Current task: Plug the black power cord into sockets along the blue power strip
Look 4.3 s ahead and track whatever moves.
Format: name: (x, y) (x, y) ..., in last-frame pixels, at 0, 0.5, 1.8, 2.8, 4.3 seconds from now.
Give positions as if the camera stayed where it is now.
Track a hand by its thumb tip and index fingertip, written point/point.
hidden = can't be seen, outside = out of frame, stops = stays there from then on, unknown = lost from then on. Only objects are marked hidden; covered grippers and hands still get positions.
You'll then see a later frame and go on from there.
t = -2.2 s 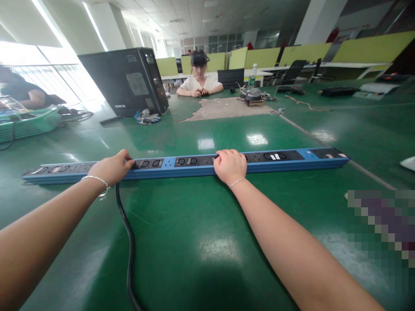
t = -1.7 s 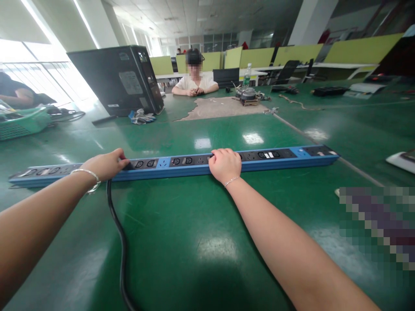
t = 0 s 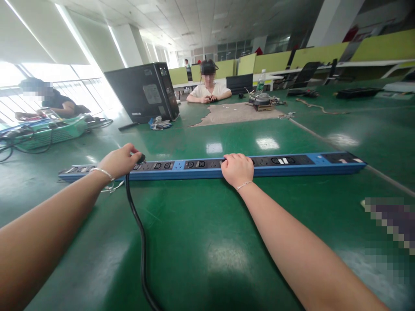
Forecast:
black power cord with plug: (138, 219) (163, 217) (165, 219) (168, 220) (166, 210)
left hand: (142, 154)/(136, 155) (177, 156)/(173, 159) (181, 159)/(177, 162) (179, 159)/(178, 161) (176, 167)/(179, 160)

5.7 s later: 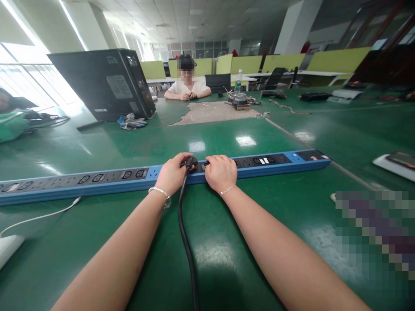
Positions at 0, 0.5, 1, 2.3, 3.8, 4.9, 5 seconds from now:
black power cord with plug: (182, 226) (184, 235) (193, 241) (194, 236) (197, 234) (201, 234) (201, 234)
left hand: (189, 166)/(193, 158) (188, 166)/(192, 158) (189, 169)/(194, 160) (191, 173)/(191, 165) stops
right hand: (209, 164)/(206, 161) (204, 167)/(193, 156) (191, 175)/(188, 165) (191, 175)/(190, 169) (206, 169)/(200, 165) (194, 168)/(195, 161) (193, 167)/(195, 162)

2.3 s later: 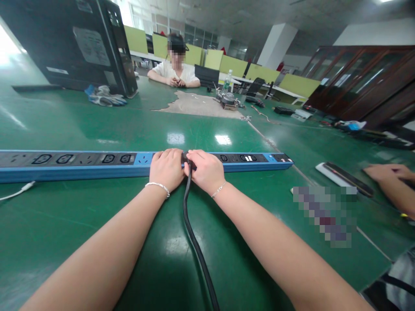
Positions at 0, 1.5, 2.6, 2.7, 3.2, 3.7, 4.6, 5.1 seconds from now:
black power cord with plug: (187, 223) (190, 221) (192, 221) (192, 221) (194, 220) (266, 218) stops
left hand: (185, 163)/(184, 155) (190, 161)/(183, 155) (182, 159)/(182, 156) (183, 159)/(182, 156) (187, 161)/(182, 156) (196, 167)/(182, 155) stops
right hand: (187, 164)/(185, 159) (202, 161)/(194, 156) (189, 158)/(189, 152) (188, 157)/(188, 152) (190, 152)/(189, 146) (249, 141)/(245, 137) (238, 150)/(241, 155) (235, 152)/(241, 155)

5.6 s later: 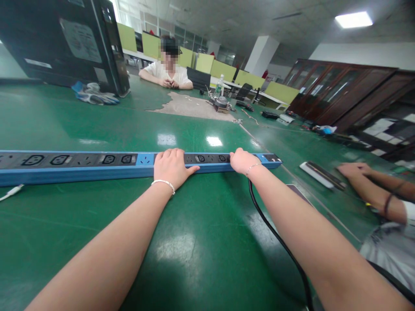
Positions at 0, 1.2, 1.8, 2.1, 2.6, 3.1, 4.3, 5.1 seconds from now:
black power cord with plug: (265, 218) (268, 221) (267, 222) (268, 222) (265, 220) (266, 223) (257, 215) (286, 217)
right hand: (232, 152)/(237, 156) (230, 153)/(234, 157) (231, 153)/(235, 156) (230, 154)/(235, 157) (231, 154)/(234, 156) (230, 153)/(234, 156) (233, 154)/(236, 157) (264, 141)/(265, 150)

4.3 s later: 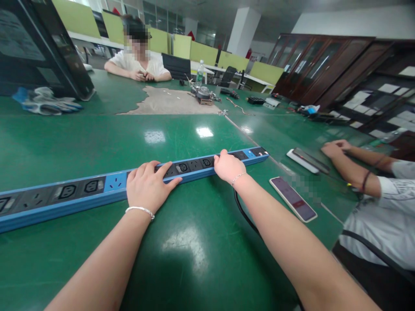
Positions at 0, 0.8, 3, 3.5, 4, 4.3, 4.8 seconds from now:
black power cord with plug: (246, 218) (275, 217) hidden (283, 215) (283, 213) stops
right hand: (217, 156)/(221, 158) (248, 140)/(250, 147) unknown

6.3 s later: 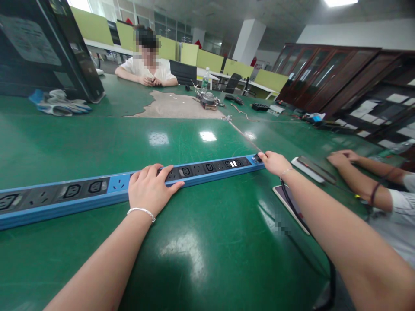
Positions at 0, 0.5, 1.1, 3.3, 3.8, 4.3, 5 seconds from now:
black power cord with plug: (298, 215) (294, 215) (299, 220) (303, 222) (300, 214) (300, 215) (299, 218)
right hand: (259, 154)/(262, 161) (254, 155)/(258, 161) (250, 156)/(257, 163) stops

